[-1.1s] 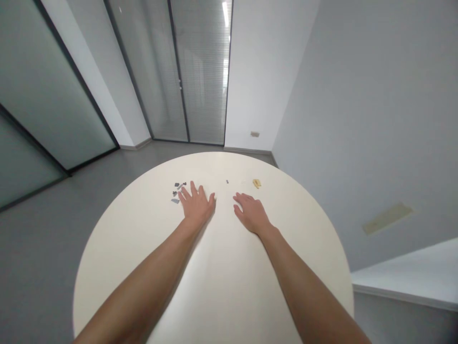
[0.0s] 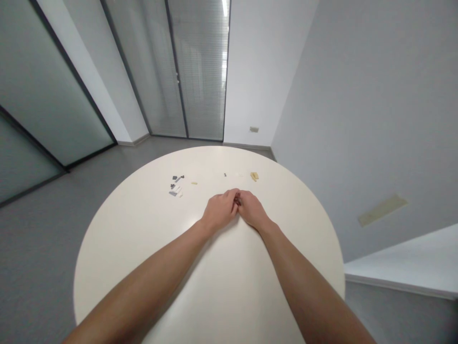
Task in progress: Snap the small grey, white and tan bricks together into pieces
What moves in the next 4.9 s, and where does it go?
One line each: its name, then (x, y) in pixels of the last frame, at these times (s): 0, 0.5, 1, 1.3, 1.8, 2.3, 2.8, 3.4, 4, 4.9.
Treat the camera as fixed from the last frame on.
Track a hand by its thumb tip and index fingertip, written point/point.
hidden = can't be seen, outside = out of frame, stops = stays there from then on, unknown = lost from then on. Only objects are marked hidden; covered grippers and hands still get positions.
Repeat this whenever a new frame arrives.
light grey flat brick: (237, 201) (230, 193) (230, 193) (230, 193) (231, 190) stops
left hand: (233, 203)/(239, 194) (228, 195)/(229, 195) (228, 194)/(229, 195) (228, 193)/(228, 195) (226, 192)/(228, 189) stops
right hand: (237, 202)/(232, 200) (233, 192)/(230, 195) (232, 194)/(231, 194) (230, 193)/(229, 195) (232, 193)/(230, 191) (232, 190)/(228, 187) (232, 191)/(228, 187) stops

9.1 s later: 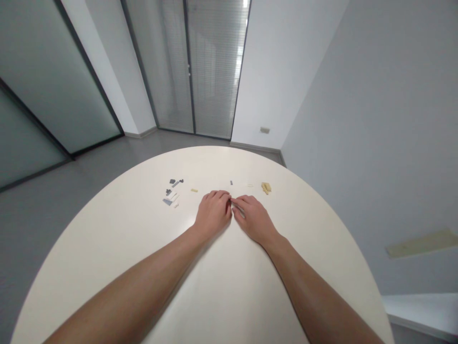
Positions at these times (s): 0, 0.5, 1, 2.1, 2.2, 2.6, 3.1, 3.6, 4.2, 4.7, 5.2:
left hand: (228, 204)/(232, 199) (228, 205)/(232, 199) (228, 205)/(232, 198) (228, 205)/(231, 197) (228, 204)/(231, 197) (228, 205)/(231, 195) (228, 204)/(231, 192) (227, 204)/(229, 198) (230, 207)/(237, 194) (232, 206)/(234, 192) (230, 201)/(233, 183)
right hand: (235, 208)/(229, 201) (235, 209)/(228, 202) (235, 209)/(228, 200) (235, 207)/(228, 197) (235, 208)/(228, 197) (234, 207)/(229, 196) (234, 207)/(228, 195) (235, 206)/(230, 193) (235, 203)/(232, 192) (235, 203)/(232, 198) (236, 204)/(232, 200)

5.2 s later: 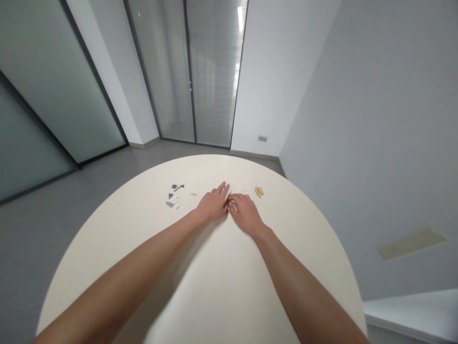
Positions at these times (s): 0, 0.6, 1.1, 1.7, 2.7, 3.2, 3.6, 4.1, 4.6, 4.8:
narrow grey brick: (177, 189) (177, 189) hidden hidden (220, 205) (221, 204) (222, 204) (221, 205) stops
left hand: (226, 203)/(229, 187) (196, 198)/(190, 187) (196, 199)/(191, 187) (206, 207)/(215, 199) (217, 207)/(219, 206) stops
right hand: (232, 205)/(228, 202) (232, 206)/(228, 203) (232, 206)/(227, 203) (230, 206)/(226, 203) (224, 205)/(221, 205) (225, 206)/(221, 205) (224, 205)/(221, 203) (223, 207)/(222, 206) stops

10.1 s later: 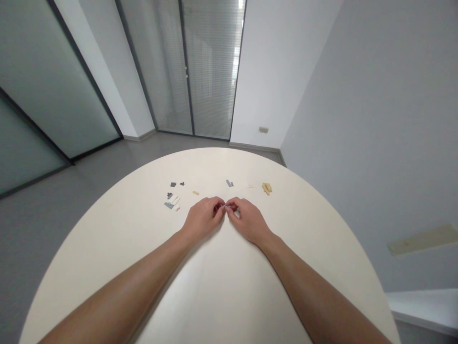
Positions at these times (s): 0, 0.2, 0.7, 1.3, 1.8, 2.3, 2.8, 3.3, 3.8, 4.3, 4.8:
narrow grey brick: (226, 206) (226, 206) (226, 205) (227, 206) (226, 205) (226, 204) (226, 206) (226, 204) (224, 197) (223, 190) (224, 182)
right hand: (229, 209)/(226, 207) (228, 209)/(226, 207) (229, 209)/(227, 206) (230, 209)/(228, 207) (229, 208)/(228, 207) (231, 207)/(230, 206) (233, 209)/(228, 209) (233, 210)/(228, 208) (233, 208)/(226, 200) (229, 203)/(225, 193) (225, 194)/(225, 183)

